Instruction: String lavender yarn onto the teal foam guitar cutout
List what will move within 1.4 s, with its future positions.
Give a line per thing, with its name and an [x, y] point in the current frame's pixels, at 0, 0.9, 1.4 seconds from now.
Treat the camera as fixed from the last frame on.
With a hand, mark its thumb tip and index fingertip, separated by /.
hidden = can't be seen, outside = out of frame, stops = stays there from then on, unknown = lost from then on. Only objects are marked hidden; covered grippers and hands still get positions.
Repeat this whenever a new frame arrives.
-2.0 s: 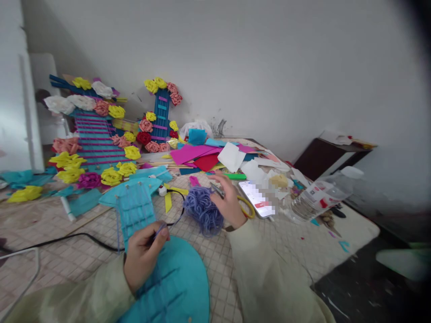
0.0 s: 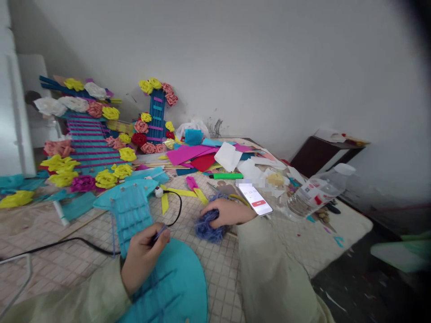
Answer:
lavender yarn bundle: [209, 226] [214, 198] [198, 204]
right hand: [212, 225]/[201, 219] [221, 184]/[220, 179] [203, 195]/[194, 187]

